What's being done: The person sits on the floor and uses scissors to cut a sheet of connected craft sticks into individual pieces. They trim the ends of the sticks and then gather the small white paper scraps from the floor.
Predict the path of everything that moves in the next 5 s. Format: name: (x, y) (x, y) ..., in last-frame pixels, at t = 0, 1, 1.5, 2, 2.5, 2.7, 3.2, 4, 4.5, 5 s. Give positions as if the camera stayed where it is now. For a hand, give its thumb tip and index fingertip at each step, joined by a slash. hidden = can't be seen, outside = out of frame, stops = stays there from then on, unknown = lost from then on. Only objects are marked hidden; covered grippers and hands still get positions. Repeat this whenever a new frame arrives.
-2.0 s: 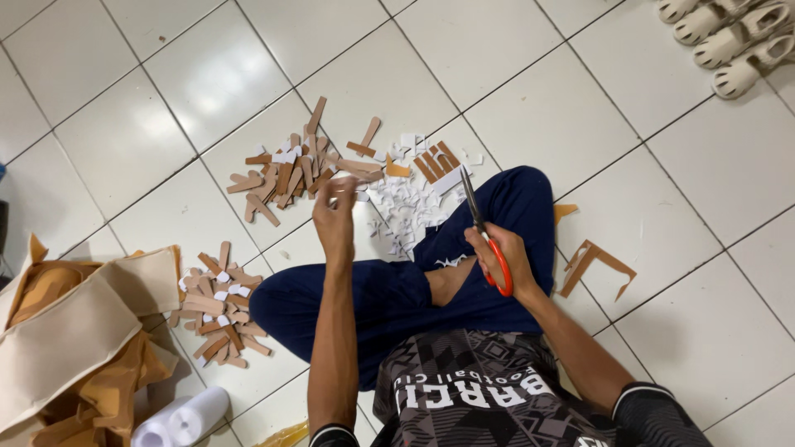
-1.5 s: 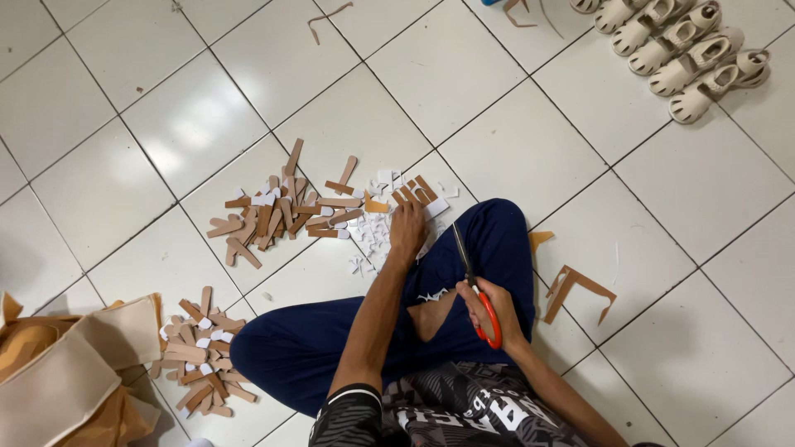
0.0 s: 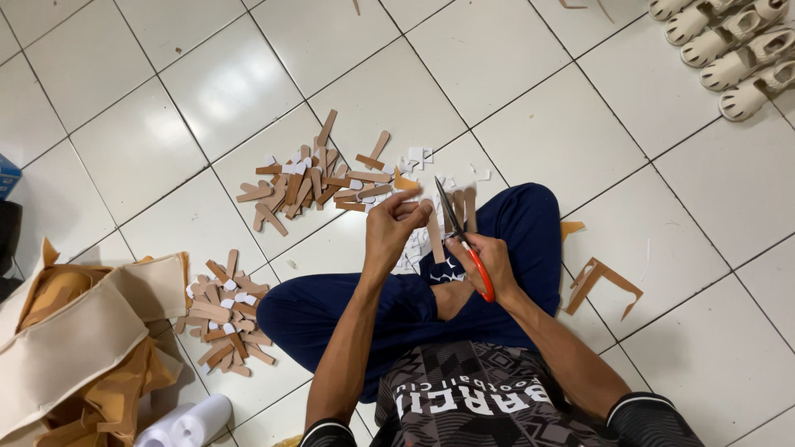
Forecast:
orange-handled scissors: (463, 241) (465, 240) (453, 229) (454, 239) (455, 241) (466, 231) (489, 247) (498, 206) (485, 251) (463, 247)
sheet of connected craft sticks: (455, 211) (449, 195) (449, 195) (449, 195) (449, 195) (449, 195) (449, 195) (472, 222) (442, 204) (460, 212)
brown craft stick: (434, 233) (422, 227) (405, 222) (395, 196) (395, 186) (381, 182) (374, 193) stops
left hand: (428, 208)/(421, 194) (416, 216)/(413, 191) (432, 209)/(428, 194) (417, 209)/(408, 199) (408, 208)/(402, 192) (394, 205)/(388, 189) (436, 183)/(427, 171) (425, 207)/(409, 185) (421, 189)/(420, 179) (433, 201)/(431, 195)
right hand: (449, 243)/(451, 250) (449, 241)/(452, 244) (436, 228)/(437, 222) (435, 240)/(442, 239) (437, 244)/(446, 251) (450, 233)/(452, 244) (479, 246)/(473, 258) (477, 214)/(486, 205) (464, 240)/(472, 225) (447, 248)/(452, 247)

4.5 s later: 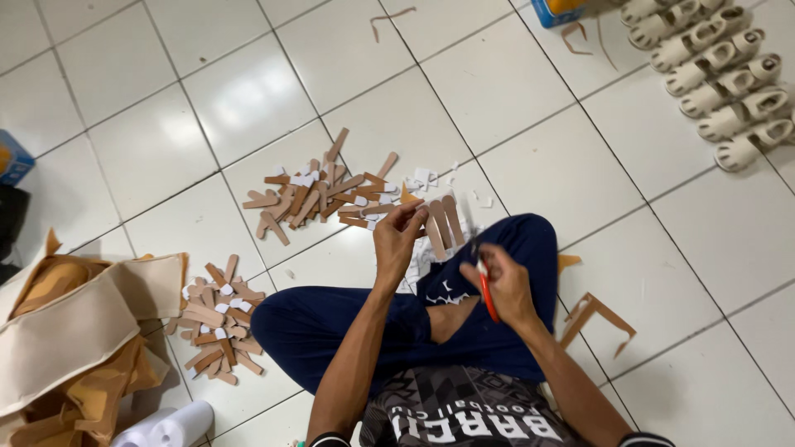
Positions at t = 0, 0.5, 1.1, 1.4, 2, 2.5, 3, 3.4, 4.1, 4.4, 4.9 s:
orange-handled scissors: (482, 276) (461, 269) (469, 267) (473, 269) (460, 261) (460, 260) (461, 266) (461, 266) (483, 254) stops
sheet of connected craft sticks: (443, 226) (460, 236) (441, 212) stops
brown craft stick: hidden (450, 251) (448, 267) (445, 270) (414, 241) (416, 232) (408, 213) (410, 210) (377, 211) hidden hidden
left hand: (424, 211)/(424, 201) (435, 223)/(434, 217) (447, 236)/(446, 227) (450, 241)/(446, 230) (438, 229)/(436, 217) (438, 233)/(430, 218) (426, 231)/(419, 222) (421, 233)/(417, 218) (360, 225)/(356, 202) (365, 213)/(362, 207) (341, 222)/(341, 218)
right hand: (462, 263)/(471, 249) (445, 270)/(450, 269) (457, 269)/(457, 256) (457, 269)/(458, 266) (444, 261)/(445, 261) (442, 256)/(445, 254) (442, 266)/(448, 267) (444, 271)/(451, 271) (473, 247)/(471, 264) stops

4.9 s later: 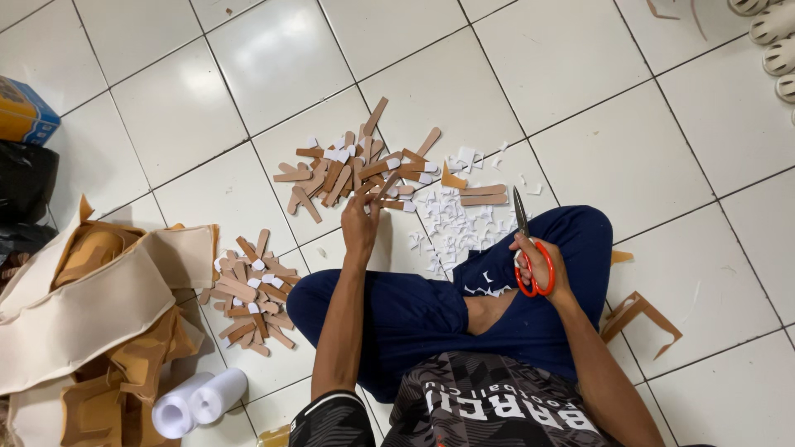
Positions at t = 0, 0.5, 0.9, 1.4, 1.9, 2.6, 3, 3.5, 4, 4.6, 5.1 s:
orange-handled scissors: (527, 243) (526, 244) (528, 244) (527, 247) (526, 248) (526, 243) (527, 242) (526, 241) (527, 242) (524, 244) (491, 263)
sheet of connected craft sticks: (483, 195) (483, 195) (483, 195) (483, 195) (483, 195) (483, 195) (483, 195) (483, 195) (483, 195) (500, 186) (449, 203)
left hand: (376, 198)/(375, 194) (388, 208)/(389, 209) (398, 185)/(385, 182) (412, 160)/(414, 122) (431, 155)/(428, 138) (395, 175)/(401, 143) (411, 174)/(395, 161) (369, 161)/(352, 160) (434, 217)/(426, 206) (513, 186)/(513, 179) (436, 190)/(433, 176)
right hand: (518, 234)/(513, 251) (519, 234)/(512, 250) (520, 234)/(513, 251) (520, 236)/(512, 254) (519, 237)/(508, 253) (519, 232)/(509, 247) (519, 231)/(509, 245) (519, 230)/(509, 243) (519, 232)/(510, 245) (519, 234)/(508, 247) (475, 261)/(481, 265)

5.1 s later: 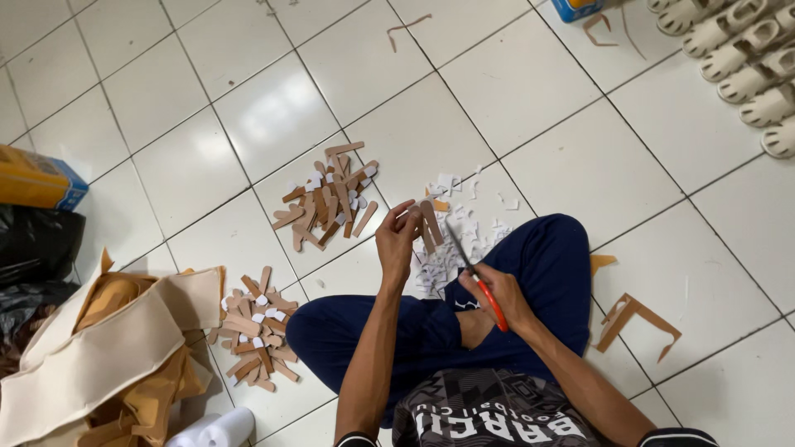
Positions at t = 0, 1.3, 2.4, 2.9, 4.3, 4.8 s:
orange-handled scissors: (477, 278) (482, 263) (481, 269) (471, 258) (477, 272) (518, 272)
brown craft stick: hidden (450, 261) (440, 258) (424, 249) (418, 213) (384, 216)
left hand: (417, 214)/(414, 202) (443, 233)/(440, 221) (431, 233)/(432, 216) (445, 229)/(444, 221) (429, 236)/(422, 223) (432, 227)/(424, 216)
right hand: (461, 276)/(469, 281) (466, 265)/(469, 258) (464, 271)/(465, 267) (450, 256)/(451, 246) (456, 273)/(470, 289) (506, 267)/(502, 279)

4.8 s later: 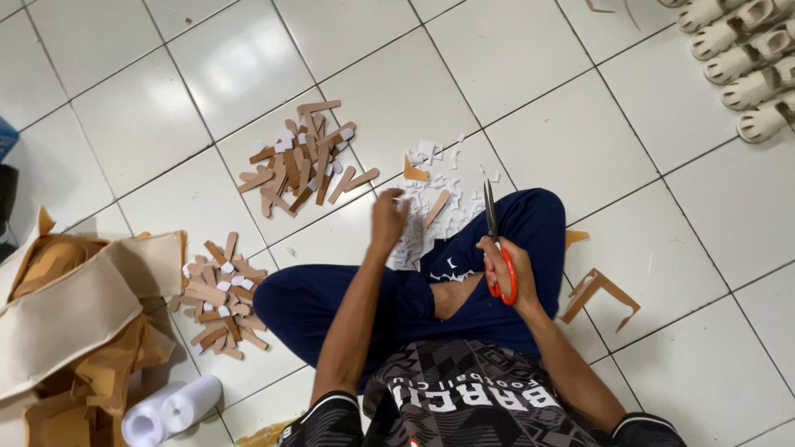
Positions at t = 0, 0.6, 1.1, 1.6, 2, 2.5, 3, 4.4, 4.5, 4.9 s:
orange-handled scissors: (496, 245) (483, 245) (451, 252) (457, 242) (452, 242) (456, 250) (449, 240) (452, 244) stops
brown craft stick: (436, 209) (433, 217) (434, 230) (428, 240) (430, 247) (410, 249) (396, 219) (393, 181) stops
left hand: (410, 195)/(403, 183) (432, 205)/(426, 188) (420, 206)/(419, 196) (422, 210)/(420, 199) (426, 213)/(422, 204) (425, 222)/(420, 212) (419, 200)/(416, 194) (403, 206)/(398, 190) stops
right hand: (484, 240)/(479, 251) (465, 245)/(470, 250) (433, 252)/(435, 240) (442, 246)/(450, 255) (438, 246)/(439, 228) (441, 252)/(443, 248) (429, 238)/(430, 236) (431, 248)/(436, 245) (432, 248)/(433, 246) (433, 252)/(442, 257)

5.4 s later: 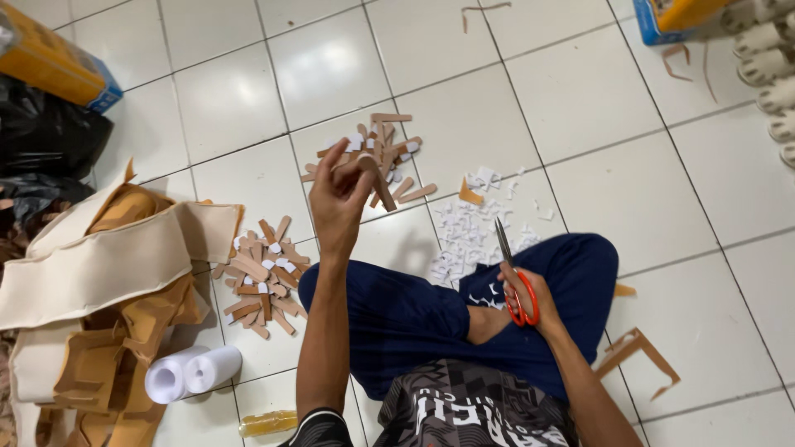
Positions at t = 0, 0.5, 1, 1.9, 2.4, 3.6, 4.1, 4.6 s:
brown craft stick: (380, 185) (393, 195) hidden hidden hidden hidden hidden hidden
left hand: (372, 176)/(345, 143) (399, 218)/(394, 207) (416, 198)/(405, 189) (436, 228)/(446, 217) (495, 275)/(502, 273) unknown

